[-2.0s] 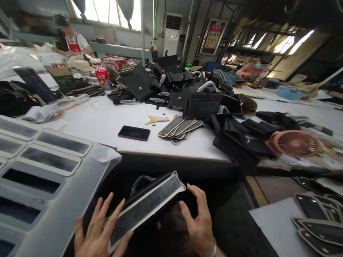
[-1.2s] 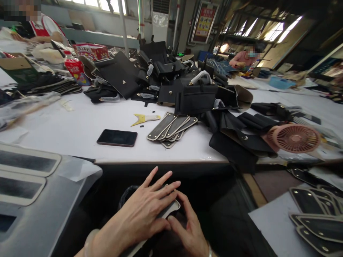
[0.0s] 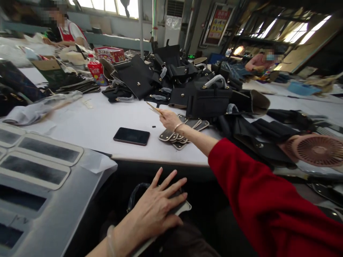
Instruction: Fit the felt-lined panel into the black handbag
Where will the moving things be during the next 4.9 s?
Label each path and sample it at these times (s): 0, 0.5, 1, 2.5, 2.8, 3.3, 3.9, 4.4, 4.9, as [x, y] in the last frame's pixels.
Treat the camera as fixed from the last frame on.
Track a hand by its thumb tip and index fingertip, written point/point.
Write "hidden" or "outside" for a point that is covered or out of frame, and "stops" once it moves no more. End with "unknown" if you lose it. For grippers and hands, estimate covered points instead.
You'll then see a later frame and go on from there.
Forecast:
yellow forked scraper tool: [156, 111] [188, 187] hidden [198, 224] [197, 225] [192, 225] [189, 223] [183, 218] [175, 227]
grey felt-lined panel with white edge: [160, 230] [159, 229] [159, 229] [161, 216] [158, 217] [157, 215] [158, 214] [155, 214] [149, 228]
black handbag: [161, 241] [161, 240] [162, 240] [166, 226] [163, 227] [162, 224] [161, 222] [158, 221] [153, 238]
left hand: [179, 223]/[190, 196] [178, 222]/[192, 197] [178, 223]/[191, 198] [182, 195]/[186, 187] [181, 195]/[187, 187] [181, 193]/[187, 186] [179, 193]/[187, 183] [177, 192]/[188, 178] [186, 191]/[186, 182]
right hand: [161, 120]/[157, 116] [181, 184]/[172, 190] unknown

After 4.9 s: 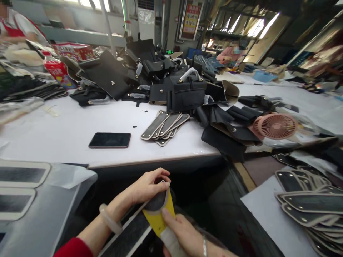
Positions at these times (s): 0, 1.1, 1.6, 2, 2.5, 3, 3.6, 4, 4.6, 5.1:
yellow forked scraper tool: [163, 223] hidden [182, 173] [173, 174] [170, 180] [172, 187] [175, 202] [187, 177] [169, 179] [142, 204]
grey felt-lined panel with white edge: [133, 233] [146, 216] [146, 220] [146, 219] [149, 215] [146, 220] [134, 237] [139, 231] [143, 228] [124, 256]
black handbag: [138, 241] [151, 222] [153, 226] [153, 224] [154, 218] [151, 226] [141, 246] [144, 240] [146, 240] outside
left hand: [169, 186]/[170, 177] [161, 182]/[169, 182] [160, 183]/[165, 185] [159, 183]/[152, 167] [159, 182]/[163, 172] [159, 183]/[164, 182] [157, 179]/[163, 184] [158, 187]/[165, 184] [160, 191]/[164, 189] outside

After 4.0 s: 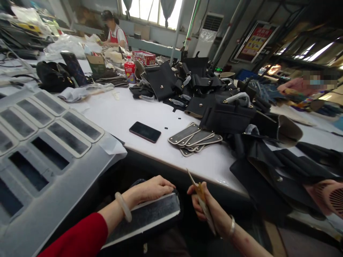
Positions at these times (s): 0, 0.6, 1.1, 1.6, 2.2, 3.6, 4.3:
yellow forked scraper tool: [202, 198] [182, 189] [153, 197] [104, 205] [96, 210] [120, 195] [97, 210]
grey felt-lined panel with white edge: [144, 218] [147, 218] [129, 229] [121, 229] [119, 223] [121, 230] [121, 226]
black handbag: [146, 229] [146, 231] [128, 235] [124, 222] [122, 215] [124, 224] [121, 230]
left hand: [171, 191]/[177, 192] [172, 195]/[175, 196] [77, 237]/[102, 215] [82, 231]/[102, 214] [86, 230]/[91, 215] [83, 229]/[101, 212] [87, 225]/[103, 216]
right hand: [201, 183]/[187, 198] [173, 190]/[171, 181] [145, 192]/[160, 193] [81, 209]/[102, 198] [62, 235]/[86, 210] [99, 191]/[120, 196] [80, 227]/[84, 221]

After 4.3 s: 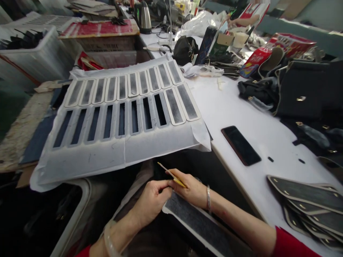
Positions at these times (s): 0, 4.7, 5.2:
yellow forked scraper tool: [178, 181] outside outside
grey felt-lined panel with white edge: [197, 223] [215, 247] [214, 241]
black handbag: [197, 228] outside [210, 247]
left hand: [173, 189]/[181, 193] [160, 194]/[171, 180] [166, 199]/[173, 184]
right hand: [168, 185]/[165, 178] outside unknown

